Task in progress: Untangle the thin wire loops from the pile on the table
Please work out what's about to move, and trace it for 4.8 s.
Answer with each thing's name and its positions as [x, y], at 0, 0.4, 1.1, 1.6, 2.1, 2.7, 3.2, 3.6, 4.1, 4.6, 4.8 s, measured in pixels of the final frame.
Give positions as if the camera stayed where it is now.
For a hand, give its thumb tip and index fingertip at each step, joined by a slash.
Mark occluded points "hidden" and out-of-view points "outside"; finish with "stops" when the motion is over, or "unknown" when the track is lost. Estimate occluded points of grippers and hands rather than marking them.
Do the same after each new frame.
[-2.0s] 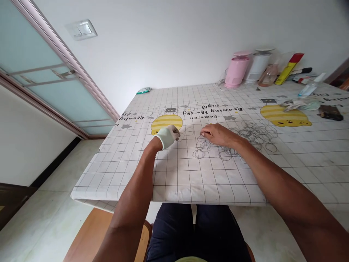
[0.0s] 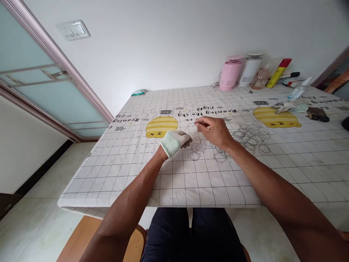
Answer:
left hand: [189, 138]/[191, 142] [187, 131]/[191, 127] [187, 135]/[191, 128] [187, 135]/[191, 127] [188, 132]/[192, 128] [194, 134]/[197, 132] [197, 132]/[197, 133] [198, 135]/[198, 135] [188, 128]/[190, 128] [184, 130]/[186, 134] [185, 134]/[187, 139]
right hand: [196, 124]/[195, 127] [195, 127]/[193, 130] [195, 131]/[190, 122] [196, 128]/[188, 126] [197, 125]/[192, 119] [198, 120]/[197, 124] [198, 123]/[196, 125] [196, 124]/[194, 125] [191, 134]/[192, 136] [190, 135]/[191, 139] [193, 134]/[192, 138]

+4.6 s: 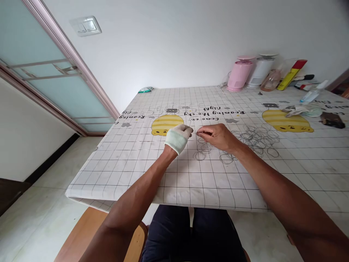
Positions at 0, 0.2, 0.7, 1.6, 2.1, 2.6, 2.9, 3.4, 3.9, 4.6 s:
left hand: [191, 129]/[193, 134] [192, 133]/[193, 138] [189, 129]/[191, 129] [193, 126]/[194, 127] [195, 130]/[197, 129] [196, 133]/[198, 132] [204, 134]/[202, 137] [206, 136]/[203, 141] [194, 133]/[194, 135] [197, 134]/[199, 137]

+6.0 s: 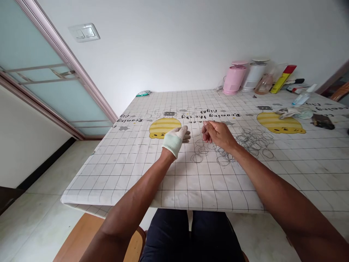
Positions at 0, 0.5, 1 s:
thin wire loop: [196, 131] [192, 133] [191, 126]
left hand: [188, 126]/[188, 131] [186, 123]/[187, 127] [184, 119]/[185, 125]
right hand: [204, 122]/[203, 133] [194, 135]/[201, 144] [196, 129]/[200, 140]

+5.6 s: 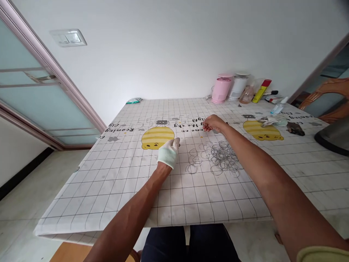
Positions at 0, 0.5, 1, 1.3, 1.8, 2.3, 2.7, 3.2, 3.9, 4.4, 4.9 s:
thin wire loop: hidden hidden [206, 121] [192, 145] [200, 141] [204, 140] [195, 144] [195, 144] [190, 144] [191, 146] [191, 147]
right hand: [199, 123]/[202, 123] [198, 121]/[200, 121] [207, 118]/[207, 120] [196, 146]/[194, 146] [202, 144]/[203, 145] [207, 137]/[208, 137] [199, 142]/[199, 141] [198, 140]/[196, 144] [192, 149]/[191, 156] [199, 146]/[196, 147] [193, 147]/[190, 149]

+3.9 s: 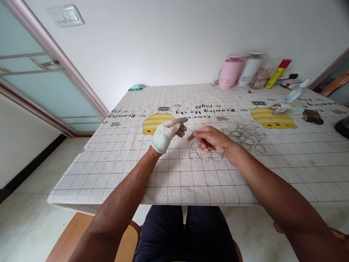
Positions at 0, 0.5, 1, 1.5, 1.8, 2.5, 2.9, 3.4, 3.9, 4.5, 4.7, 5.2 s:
thin wire loop: [190, 127] [190, 130] [190, 130] [192, 129] [193, 129] [193, 128] [192, 129] [192, 131] [194, 129] [196, 129] [199, 125] [191, 130]
left hand: [181, 123]/[186, 120] [183, 126]/[186, 131] [189, 130]/[189, 138] [191, 128]/[189, 144] [191, 128]/[189, 144] [192, 129]/[191, 139] [190, 129]/[191, 137] [190, 131]/[189, 138] [187, 128]/[188, 135] [193, 130]/[189, 138] [193, 129]/[193, 133] [188, 130]/[190, 136]
right hand: [191, 133]/[190, 140] [199, 129]/[196, 132] [191, 130]/[189, 132] [196, 128]/[196, 134] [196, 128]/[199, 135] [197, 129]/[193, 131] [197, 129]/[193, 130] [196, 131]/[192, 131] [196, 129]/[196, 131] [202, 123]/[200, 125] [205, 122]/[202, 123] [196, 129]/[193, 131]

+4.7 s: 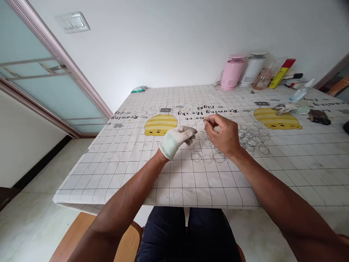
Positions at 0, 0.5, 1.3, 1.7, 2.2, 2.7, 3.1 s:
thin wire loop: [200, 127] [193, 131] [192, 133] [193, 133] [193, 129] [195, 136] [195, 133]
left hand: [194, 130]/[195, 134] [190, 131]/[191, 137] [190, 135]/[191, 143] [194, 135]/[196, 143] [187, 126]/[191, 129] [195, 139]/[195, 144] [194, 137]/[196, 140]
right hand: [207, 123]/[204, 125] [197, 130]/[194, 132] [194, 131]/[199, 140] [194, 132]/[195, 136] [201, 128]/[197, 131] [200, 131]/[198, 136] [197, 128]/[197, 132]

